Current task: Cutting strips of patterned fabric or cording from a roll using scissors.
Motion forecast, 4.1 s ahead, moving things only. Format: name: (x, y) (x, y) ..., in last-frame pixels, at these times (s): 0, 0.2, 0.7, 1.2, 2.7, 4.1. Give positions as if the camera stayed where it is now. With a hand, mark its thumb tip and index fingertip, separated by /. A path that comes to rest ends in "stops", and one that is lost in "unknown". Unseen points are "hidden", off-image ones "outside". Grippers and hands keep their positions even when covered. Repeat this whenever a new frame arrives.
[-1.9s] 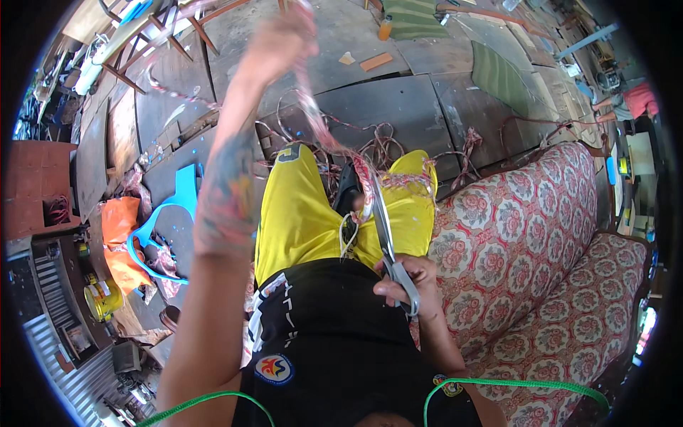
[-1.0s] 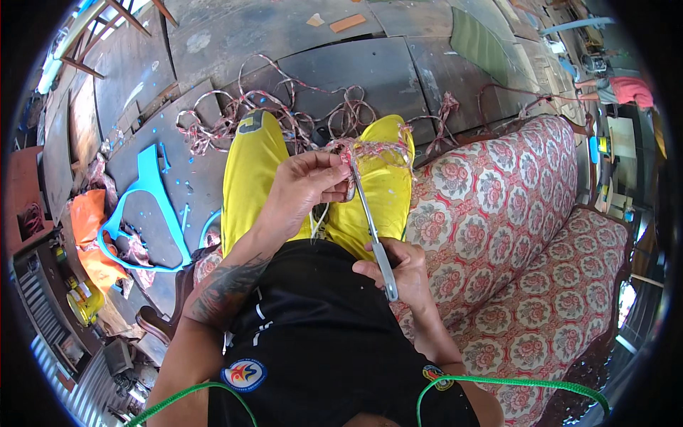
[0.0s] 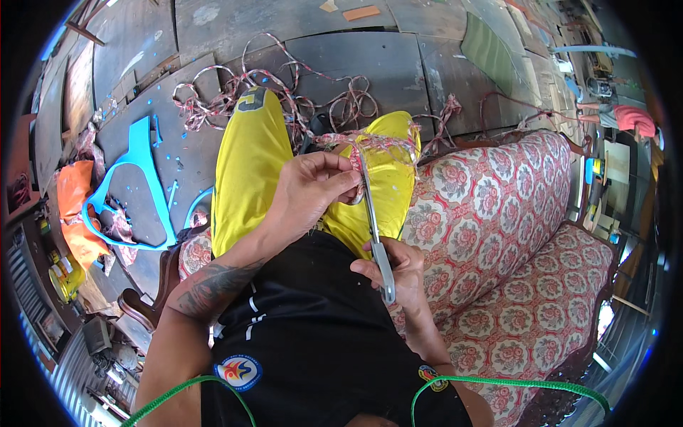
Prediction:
large grey metal scissors: (375, 235) (374, 235) (379, 248) (361, 253) (373, 237) (379, 238)
long red-and-white fabric-covered cord: (356, 168) (356, 167) (351, 158) (301, 147) (356, 169) (358, 178)
left hand: (356, 173)/(355, 170) (355, 173)/(354, 169) (329, 139)/(349, 145) (240, 6)/outside (350, 160)/(351, 169) (357, 181)/(357, 196)
right hand: (351, 265)/(369, 252) (351, 266)/(369, 252) (364, 284)/(374, 270) (357, 296)/(364, 277) (354, 268)/(370, 251) (360, 269)/(378, 255)

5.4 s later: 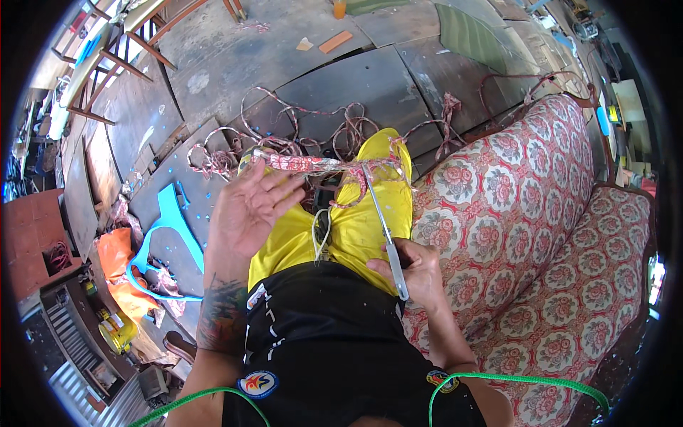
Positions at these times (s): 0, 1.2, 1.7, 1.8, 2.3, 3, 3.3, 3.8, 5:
large grey metal scissors: (386, 235) (357, 226) (365, 220) (366, 223) (371, 233) (379, 260) (378, 263) (379, 264) (384, 266)
long red-and-white fabric-covered cord: (315, 164) (312, 99) (341, 157) (342, 158) (350, 169) (355, 209) (351, 211) (347, 209) (354, 216)
left hand: (257, 157)/(275, 156) (321, 25)/(301, 43) (334, 147)/(342, 155) (332, 149)/(339, 152) (344, 169)/(349, 160) (347, 215)/(350, 196) (344, 217)/(347, 197) (340, 215)/(344, 194) (350, 216)/(356, 222)
right hand: (371, 263)/(388, 254) (352, 262)/(353, 265) (352, 250)/(362, 249) (350, 252)/(364, 249) (355, 267)/(367, 253) (364, 295)/(376, 279) (361, 296)/(376, 282) (358, 297)/(376, 283) (365, 303)/(382, 283)

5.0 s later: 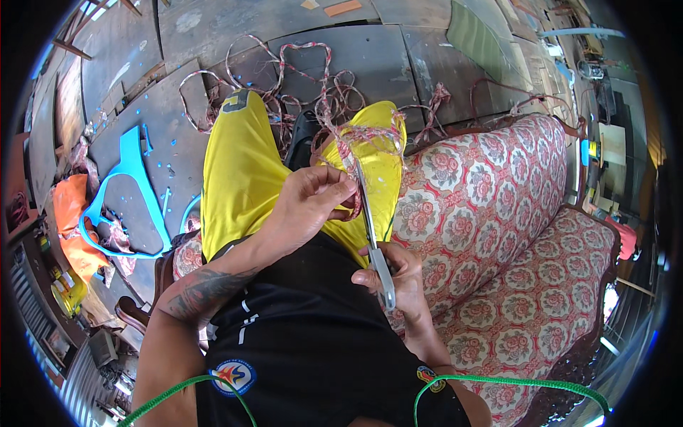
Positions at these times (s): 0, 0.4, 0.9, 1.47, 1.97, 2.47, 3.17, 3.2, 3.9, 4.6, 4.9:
left hand: (352, 180)/(353, 188) (352, 182)/(351, 191) (342, 169)/(346, 176) (350, 186)/(350, 196) (349, 187)/(350, 194) (347, 179)/(349, 185) (348, 186)/(350, 196) (349, 187)/(350, 196) (348, 187)/(349, 192) (345, 180)/(347, 185) (342, 175)/(345, 183)

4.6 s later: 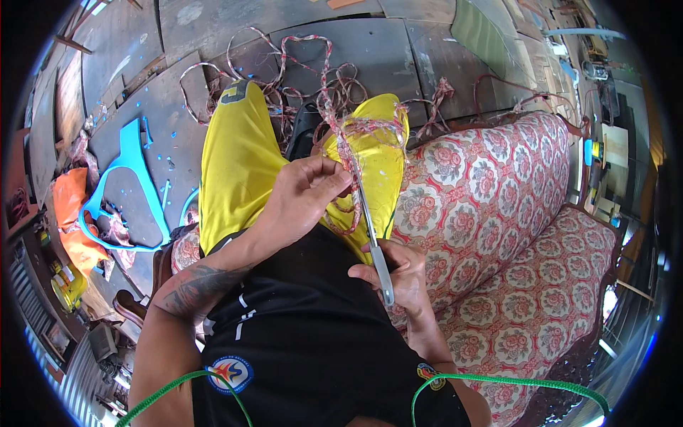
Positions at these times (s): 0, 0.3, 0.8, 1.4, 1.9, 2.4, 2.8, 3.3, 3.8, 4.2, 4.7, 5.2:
left hand: (346, 172)/(348, 178) (343, 167)/(346, 175) (349, 186)/(348, 192) (346, 178)/(346, 181) (345, 172)/(346, 173) (348, 181)/(348, 186) (349, 180)/(349, 185) (347, 175)/(347, 180) (349, 184)/(349, 187) (347, 171)/(350, 178) (353, 187)/(351, 193) (349, 182)/(349, 187)

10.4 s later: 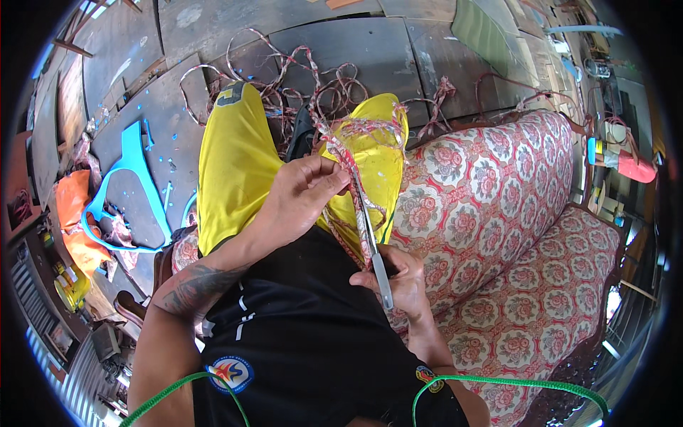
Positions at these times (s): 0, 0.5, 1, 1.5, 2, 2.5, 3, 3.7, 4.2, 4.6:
left hand: (345, 178)/(346, 184) (352, 192)/(348, 197) (349, 190)/(344, 195) (344, 176)/(344, 178) (345, 183)/(344, 187) (345, 180)/(343, 187) (343, 176)/(345, 181) (348, 183)/(346, 190) (345, 170)/(346, 177) (347, 181)/(344, 187)
right hand: (349, 277)/(375, 265) (350, 280)/(370, 263) (351, 277)/(373, 262) (351, 283)/(368, 262) (348, 282)/(364, 260) (348, 280)/(368, 263) (349, 284)/(367, 259) (348, 280)/(367, 257) (348, 280)/(369, 258) (348, 285)/(362, 260)

